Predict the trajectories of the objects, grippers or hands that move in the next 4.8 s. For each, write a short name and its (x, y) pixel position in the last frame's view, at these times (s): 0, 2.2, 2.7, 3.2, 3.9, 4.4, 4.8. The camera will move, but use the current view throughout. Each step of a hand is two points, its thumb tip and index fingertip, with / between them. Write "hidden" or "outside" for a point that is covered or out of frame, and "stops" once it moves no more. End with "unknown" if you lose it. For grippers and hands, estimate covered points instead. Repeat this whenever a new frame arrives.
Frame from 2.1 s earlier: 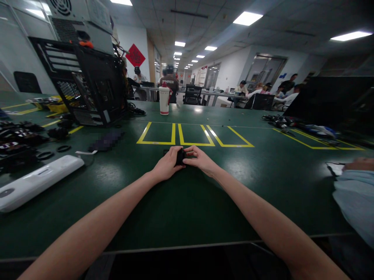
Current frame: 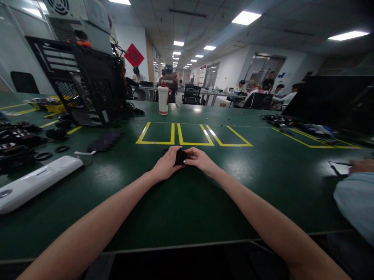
small black round device: (179, 157) hidden hidden (113, 198) (180, 150) (181, 153) (182, 155)
right hand: (184, 161)/(184, 153) (236, 205)/(233, 194) (237, 207)/(233, 199) (211, 196)/(205, 189) (185, 150)/(182, 146) (186, 157)/(185, 147) (187, 157)/(185, 150)

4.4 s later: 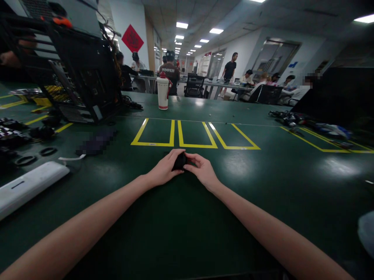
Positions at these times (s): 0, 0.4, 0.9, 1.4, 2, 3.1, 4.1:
right hand: (186, 167)/(185, 154) (186, 168)/(185, 158) (185, 168)/(185, 159) (185, 172)/(186, 162) (185, 171)/(185, 159) stops

